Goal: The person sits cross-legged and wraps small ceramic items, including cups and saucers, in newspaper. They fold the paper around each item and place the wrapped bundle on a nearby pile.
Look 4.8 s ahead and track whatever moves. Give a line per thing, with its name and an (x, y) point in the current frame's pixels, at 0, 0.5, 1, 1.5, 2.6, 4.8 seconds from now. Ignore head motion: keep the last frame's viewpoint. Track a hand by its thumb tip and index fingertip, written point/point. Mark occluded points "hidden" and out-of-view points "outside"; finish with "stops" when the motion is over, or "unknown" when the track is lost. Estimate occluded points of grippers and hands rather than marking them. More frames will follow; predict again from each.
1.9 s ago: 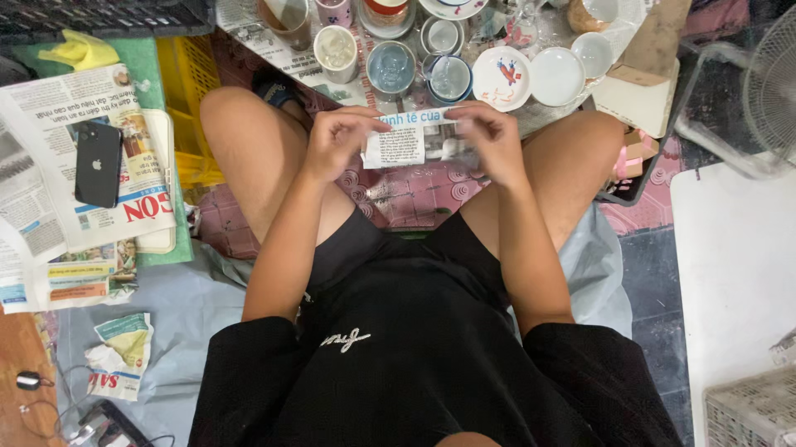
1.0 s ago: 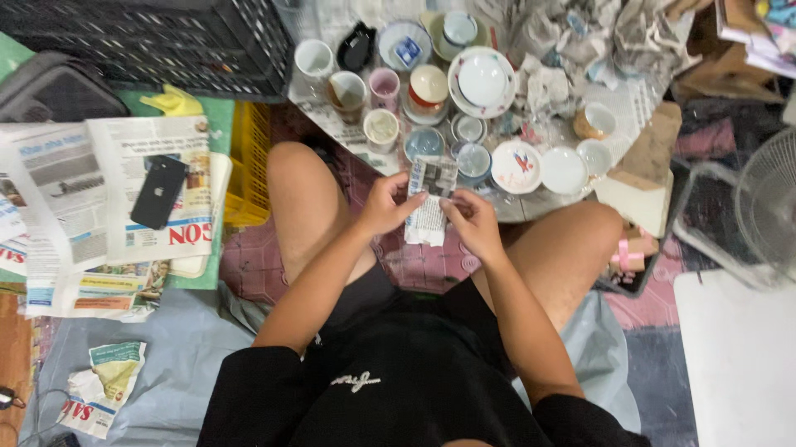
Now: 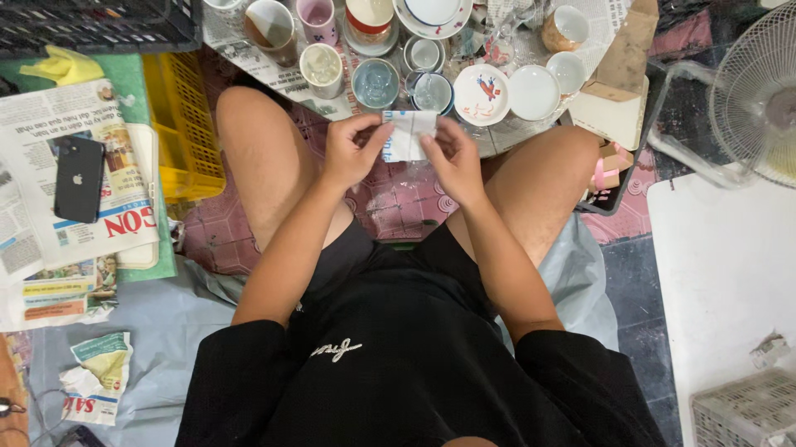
small newspaper piece with blue lettering: (408, 135) (402, 144) (398, 140) (400, 151) (417, 131) hidden
left hand: (389, 128)/(389, 123) (380, 145)/(393, 138) (373, 135)/(385, 117) (384, 155)/(397, 142) (408, 134)/(409, 121) outside
right hand: (423, 138)/(423, 121) (419, 145)/(413, 127) (415, 146)/(415, 126) (417, 157)/(408, 152) (424, 141)/(429, 125) (371, 155)/(361, 118)

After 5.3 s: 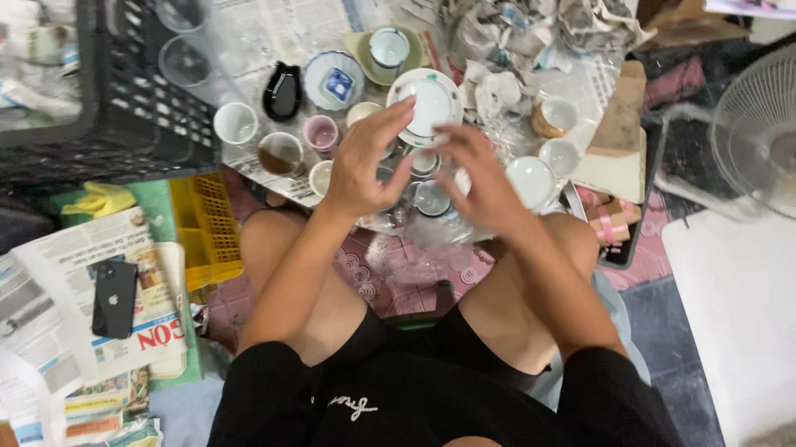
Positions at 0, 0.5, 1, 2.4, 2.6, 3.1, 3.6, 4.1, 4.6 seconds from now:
newspaper sheet with red masthead: (495, 94) (495, 94) (470, 85) (472, 65) (480, 64) (478, 56) (468, 46) (430, 85) (385, 152)
left hand: (411, 157)/(409, 112) (402, 186)/(397, 157) (401, 179)/(399, 149) (408, 183)/(409, 155) (408, 184)/(410, 157) (410, 187)/(415, 159) (411, 186)/(416, 155) (352, 142)/(358, 122) (351, 187)/(362, 147)
right hand: (438, 176)/(431, 148) (497, 81)/(499, 66) (482, 89)/(491, 81) (504, 54)/(514, 46) (514, 50)/(522, 44) (527, 39)/(534, 43) (521, 24)/(519, 34) (469, 68)/(475, 51) (398, 124)/(389, 102)

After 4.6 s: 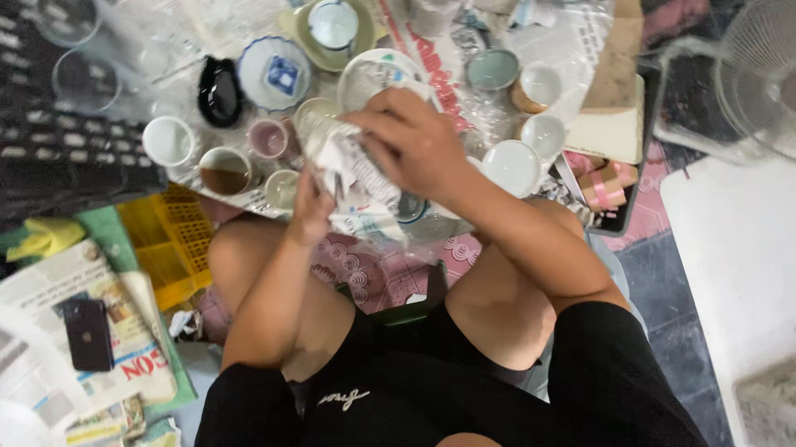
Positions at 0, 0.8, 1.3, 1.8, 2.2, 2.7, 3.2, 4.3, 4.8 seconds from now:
newspaper sheet with red masthead: (352, 171) (323, 148) (328, 145) (310, 136) (303, 144) (306, 157) (318, 174) (337, 301) (334, 288)
blue and white patterned cup: hidden (344, 167) (325, 182) (468, 3) (450, 18) (437, 24) (427, 30) hidden hidden
crumpled newspaper sheet with blue headline: hidden (391, 63) (385, 63) (390, 147) stops
left hand: (323, 199)/(331, 142) (273, 154)/(318, 130) (279, 144)/(322, 120) (274, 132)/(301, 115) (265, 141)/(292, 121) (280, 160)/(310, 140) (280, 158)/(309, 144) (275, 292)/(302, 256) (297, 289)/(291, 271)
right hand: (363, 134)/(347, 114) (366, 181)/(361, 172) (363, 213)/(356, 196) (489, 36)/(498, 29) (445, 48)/(458, 42) (431, 58)/(440, 51) (430, 57)/(426, 53) (366, 277)/(367, 208) (374, 275)/(400, 241)

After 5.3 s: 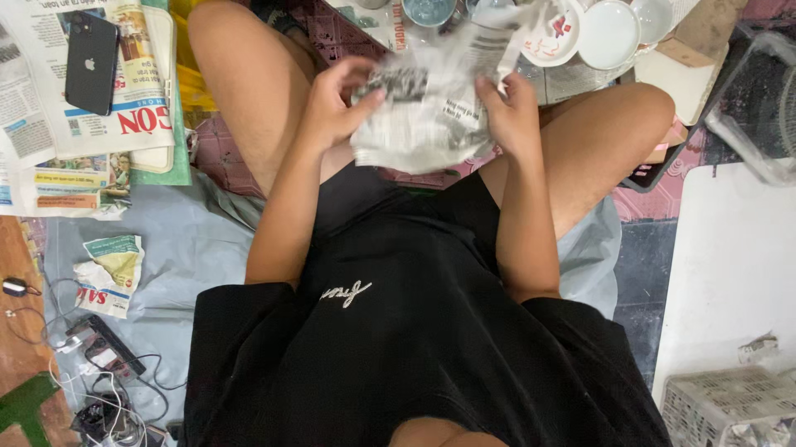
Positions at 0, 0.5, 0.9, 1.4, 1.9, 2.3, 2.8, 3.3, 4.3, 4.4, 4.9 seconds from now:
newspaper sheet with red masthead: (429, 106) (420, 115) (416, 135) (414, 113) (429, 108) (432, 104) (411, 79) (405, 82) (444, 133) (447, 127) (440, 160)
left hand: (381, 93)/(376, 69) (372, 86)/(370, 70) (357, 97)/(357, 93) (337, 84)/(332, 99) (338, 75)/(357, 78) (370, 80)/(369, 79) (342, 55)/(342, 54) (333, 47)/(331, 39) (416, 109)/(414, 105) (407, 102)/(404, 95) (438, 133)/(418, 126)
right hand: (475, 88)/(474, 80) (496, 67)/(492, 79) (486, 91)/(487, 73) (472, 104)/(481, 62) (486, 76)/(523, 76) (499, 77)/(507, 67) (481, 82)/(481, 93) (473, 91)/(492, 70) (505, 79)/(505, 70) (512, 74)/(512, 63) (489, 99)/(489, 95)

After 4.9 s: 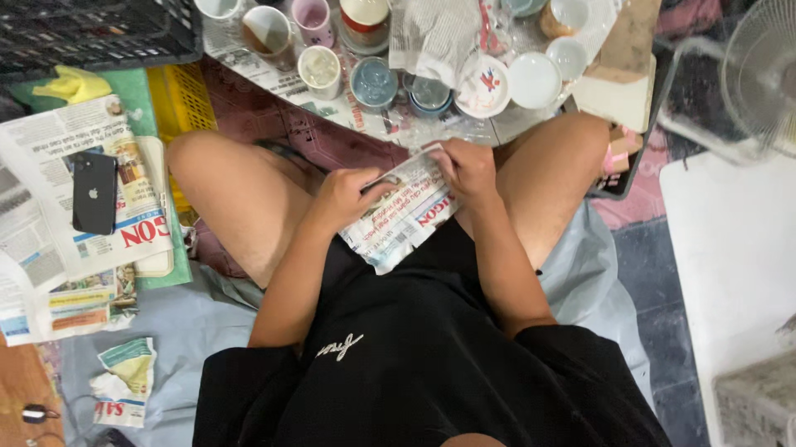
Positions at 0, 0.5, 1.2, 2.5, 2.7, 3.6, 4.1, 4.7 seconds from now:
newspaper sheet with red masthead: (400, 211) (392, 183) (365, 153) (380, 154) (383, 132) (376, 150) (394, 168) (375, 168)
left hand: (393, 188)/(375, 186) (364, 163)/(364, 164) (352, 154)/(352, 143) (335, 148)/(335, 130) (338, 138)/(336, 116) (337, 142)/(336, 154) (378, 182)/(377, 153) (366, 164)/(374, 165)
right hand: (431, 152)/(429, 149) (430, 155)/(441, 121) (405, 156)/(397, 135) (406, 149)/(428, 126) (404, 146)/(435, 109) (425, 146)/(404, 144) (409, 166)/(409, 118) (389, 168)/(391, 142)

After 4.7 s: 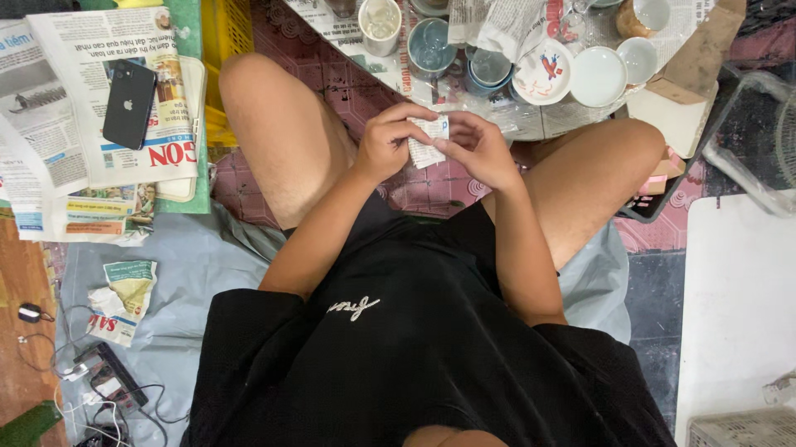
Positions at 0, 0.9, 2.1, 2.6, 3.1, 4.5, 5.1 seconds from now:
crumpled newspaper sheet with blue headline: (498, 25) (498, 25) (498, 25) (498, 25) outside (419, 132) (435, 152)
right hand: (439, 144)/(445, 118) (445, 148)/(450, 118) (470, 77)/(470, 49) (497, 41)/outside outside (467, 125)/(469, 117) (504, 113)/(502, 102)

